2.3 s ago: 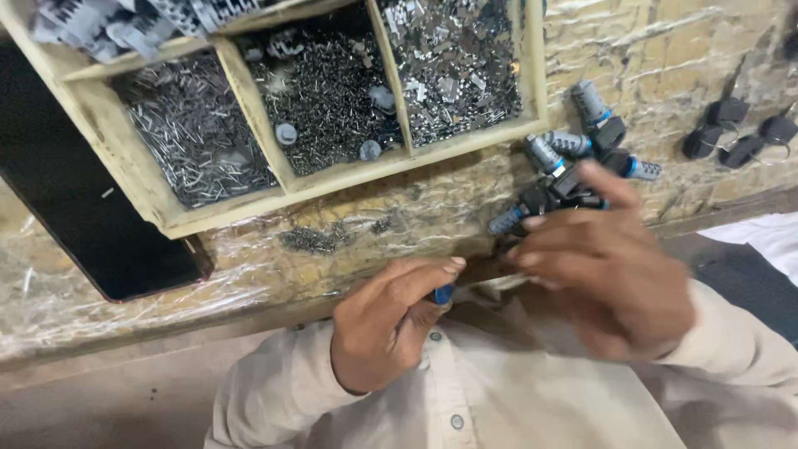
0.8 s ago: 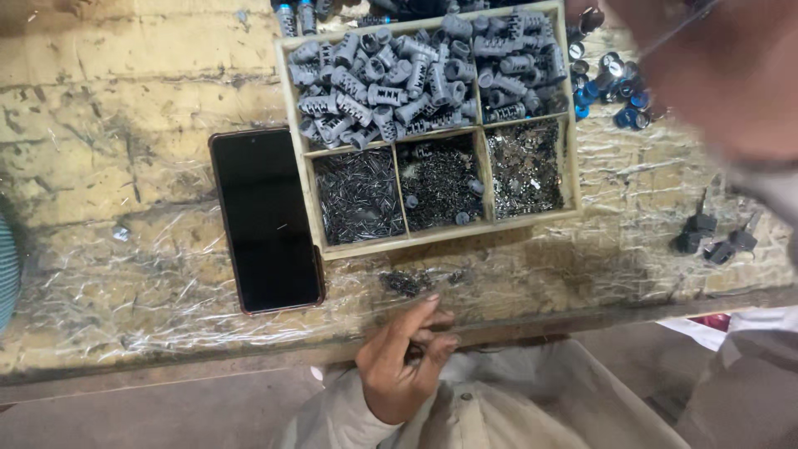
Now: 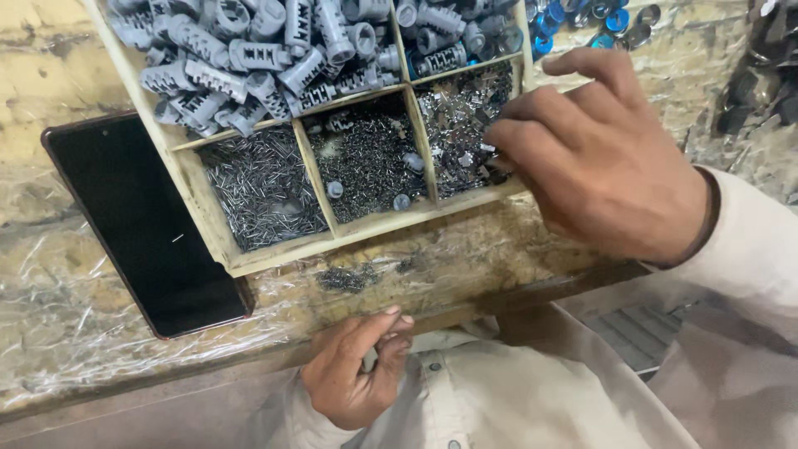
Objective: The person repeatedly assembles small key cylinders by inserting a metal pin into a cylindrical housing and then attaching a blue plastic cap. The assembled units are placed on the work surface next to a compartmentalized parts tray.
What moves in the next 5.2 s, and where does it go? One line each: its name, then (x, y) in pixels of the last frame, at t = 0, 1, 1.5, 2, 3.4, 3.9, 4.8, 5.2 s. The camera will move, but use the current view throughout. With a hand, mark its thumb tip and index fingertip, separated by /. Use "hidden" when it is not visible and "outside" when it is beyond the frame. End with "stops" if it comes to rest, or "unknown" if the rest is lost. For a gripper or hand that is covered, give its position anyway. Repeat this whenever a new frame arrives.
small metal plate with pin: hidden (465, 438) (402, 418) (429, 431) (441, 368) (431, 368) (414, 339) (402, 335)
left hand: (401, 332)/(388, 310) outside/(463, 428) (403, 408)/(404, 404) (415, 429)/(424, 422) (437, 371)/(431, 365) (429, 374)/(420, 363) (406, 342)/(402, 329) (389, 338)/(391, 328)
right hand: (519, 163)/(494, 148) (495, 427)/(474, 425) (444, 355)/(435, 304) (510, 286)/(516, 271) (471, 355)/(465, 352) (442, 368)/(434, 348) (369, 222)/(343, 207) (330, 279)/(308, 269)

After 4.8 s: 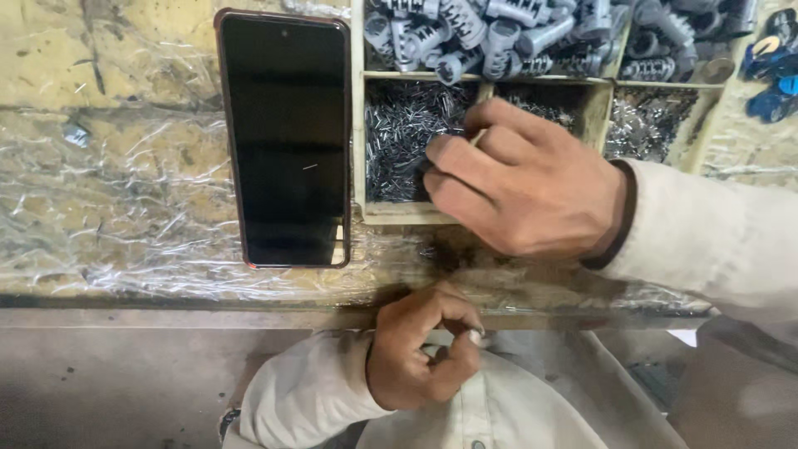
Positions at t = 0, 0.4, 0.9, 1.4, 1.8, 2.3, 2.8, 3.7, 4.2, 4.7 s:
small metal plate with pin: (480, 334) (466, 327) (455, 353) (480, 360) (496, 364) (498, 367) (503, 368) (478, 342) (477, 360) (491, 373)
left hand: (468, 335)/(472, 322) (451, 326)/(457, 318) (447, 349)/(453, 345) (472, 360)/(474, 347) (487, 365)/(484, 360) (488, 365)/(489, 354) (485, 367)/(493, 360) (465, 340)/(466, 331) (464, 356)/(474, 349) (474, 372)/(480, 366)
right hand: (476, 208)/(461, 187) (460, 256)/(457, 241) (470, 337)/(502, 310) (545, 347)/(554, 340) (518, 356)/(523, 356) (509, 363)/(526, 354) (511, 350)/(519, 340) (714, 57)/(734, 6) (545, 308)/(538, 262) (521, 366)/(504, 341)

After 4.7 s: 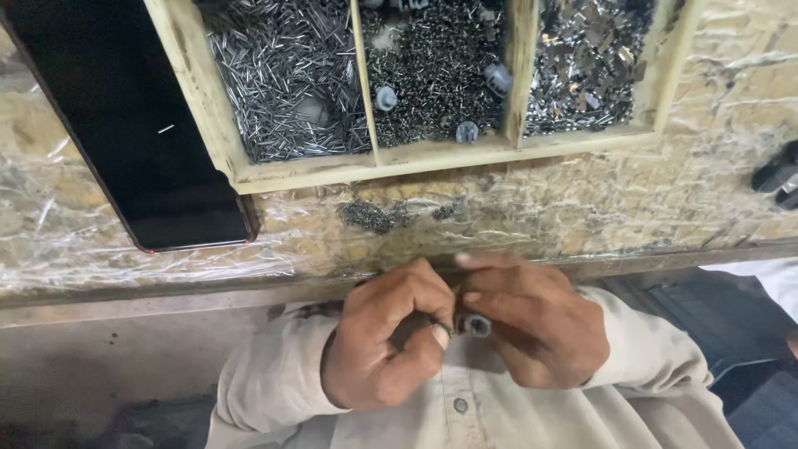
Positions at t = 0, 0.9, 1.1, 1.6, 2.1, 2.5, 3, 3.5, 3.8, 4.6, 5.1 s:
grey cylinder housing: (476, 326) hidden hidden hidden hidden (428, 309) (423, 305) (428, 316) (429, 330) (432, 370) (419, 316)
blue cap: hidden hidden hidden (511, 292) (464, 313) (492, 290) (475, 283) (448, 308) (441, 320) (440, 356) (433, 311)
pair of black-headed keys on a ring: (776, 168) (776, 168) (776, 168) (776, 168) (776, 168) (776, 168) (776, 168) (776, 168) (776, 168) (744, 156) (505, 321)
left hand: (431, 331)/(436, 325) (458, 327)/(449, 303) (447, 377)/(446, 374) (446, 331)/(452, 326) (434, 306)/(429, 305) (426, 304)/(419, 308) (423, 292)/(408, 299) (416, 307)/(418, 304) (408, 324)/(406, 298) (406, 351)/(413, 333) (435, 314)/(436, 294)
right hand: (494, 317)/(469, 294) (465, 331)/(467, 311) (714, 153)/(731, 113) (557, 287)/(531, 259) (470, 322)/(481, 295) (499, 302)/(508, 265) (492, 296)/(486, 265) (462, 316)/(472, 292) (452, 313)/(448, 296) (732, 180)/(775, 159) (529, 329)/(513, 303)

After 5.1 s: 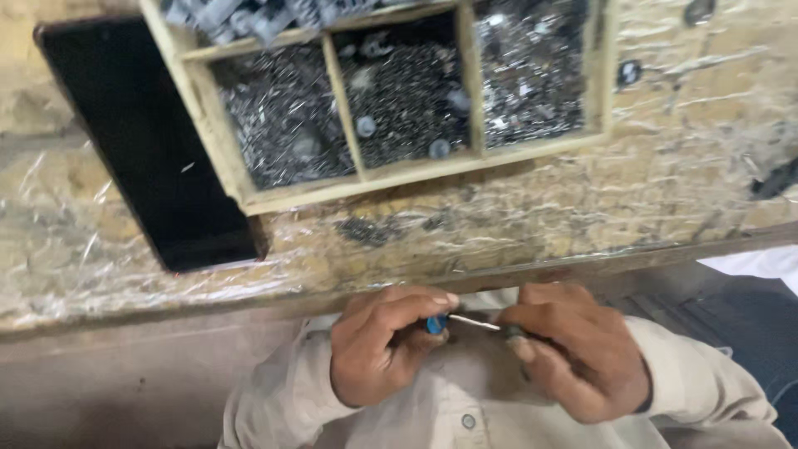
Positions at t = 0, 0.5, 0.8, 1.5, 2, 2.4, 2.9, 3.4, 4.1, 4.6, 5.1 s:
grey cylinder housing: (420, 328) (442, 325) (454, 324) (553, 224) (652, 123) stops
blue cap: (435, 324) (454, 324) (465, 324) (569, 229) (675, 131) stops
pair of black-headed keys on a ring: (507, 331) (468, 335) (500, 309) (597, 229) (694, 150) stops
small metal plate with pin: hidden hidden hidden hidden hidden hidden (444, 365) (423, 352) (464, 358) (475, 363) (464, 356)
left hand: (437, 326)/(435, 306) (428, 342)/(434, 314) (441, 335)/(446, 271) (437, 319)/(406, 286) (454, 360)/(434, 305) (461, 372)/(448, 325) (443, 360)/(429, 350) (417, 347)/(424, 339) (451, 363)/(448, 352) (458, 367)/(457, 364) (453, 361)/(445, 344)
right hand: (531, 336)/(513, 311) (512, 361)/(489, 328) (518, 345)/(499, 304) (579, 149)/(558, 116) (531, 316)/(521, 299) (510, 314)/(515, 290) (506, 265)/(512, 255) (508, 299)/(507, 285) (488, 329)/(482, 338) (507, 333)/(490, 340) (487, 330)/(489, 329)

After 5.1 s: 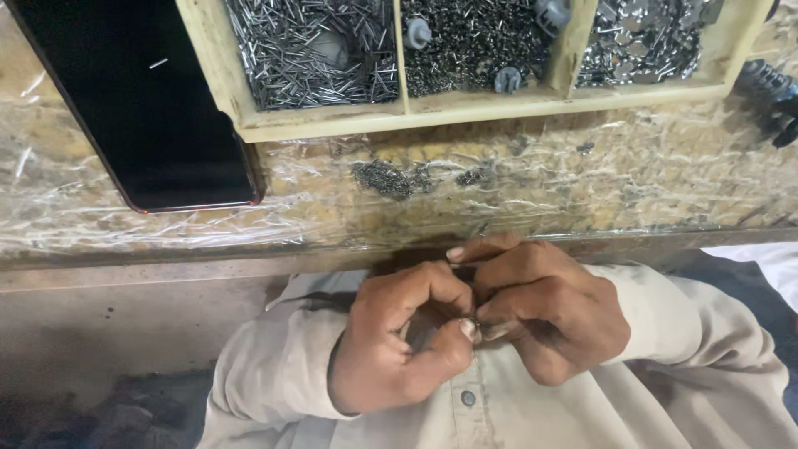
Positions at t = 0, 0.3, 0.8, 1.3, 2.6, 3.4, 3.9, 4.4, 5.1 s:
small metal plate with pin: (476, 326) (419, 335) (456, 278) (413, 288) (457, 293) (473, 296) (473, 306) (443, 268) (456, 312)
left hand: (464, 329)/(457, 311) (420, 321)/(422, 321) (444, 287)/(446, 270) (409, 283)/(417, 276) (447, 292)/(449, 283) (458, 295)/(461, 284) (448, 293)/(455, 287) (435, 266)/(438, 257) (438, 308)/(448, 299)
right hand: (503, 299)/(509, 300) (465, 234)/(429, 187) (433, 115)/(397, 83) (558, 277)/(550, 247) (483, 301)/(504, 296) (487, 298)/(504, 285) (503, 292)/(513, 275) unknown

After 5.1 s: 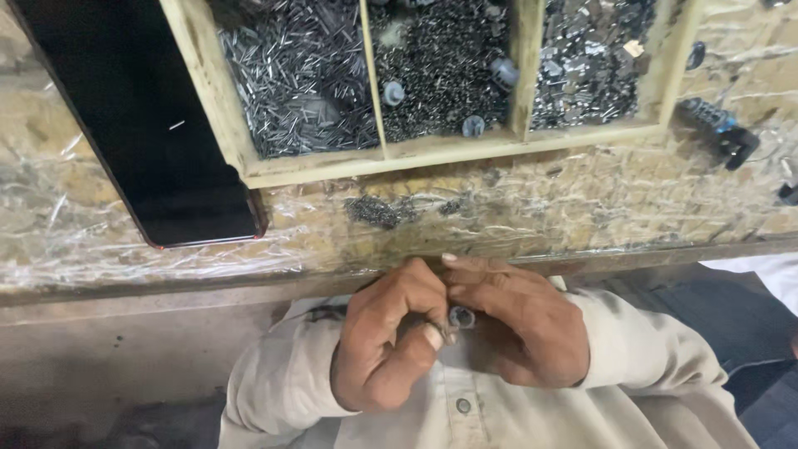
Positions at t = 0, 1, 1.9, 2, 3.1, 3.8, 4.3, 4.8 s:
grey cylinder housing: (703, 114) (703, 114) (703, 114) (703, 114) (703, 114) (589, 211) (494, 352) hidden
blue cap: (724, 123) (724, 123) (724, 123) (724, 123) (724, 123) (594, 241) hidden hidden
pair of black-headed keys on a ring: (738, 146) (738, 146) (738, 146) (738, 146) (738, 146) (608, 272) (460, 311) hidden
grey cylinder housing: (463, 318) (463, 348) (447, 316) (445, 312) (459, 352) (439, 314) hidden hidden
blue cap: hidden hidden (606, 238) (500, 318) (485, 359) (456, 312) hidden hidden
left hand: (428, 328)/(436, 320) (434, 358)/(422, 350) (454, 349)/(466, 339) (447, 318)/(451, 312) (492, 369)/(490, 335) (453, 307)/(454, 287) (434, 312)/(445, 289) (453, 335)/(399, 243)
right hand: (485, 327)/(475, 283) (495, 333)/(485, 316) (646, 230)/(622, 207) (535, 309)/(500, 288) (494, 375)/(499, 360) (625, 284)/(656, 244) (461, 342)/(481, 293) (665, 153)/(794, 54)

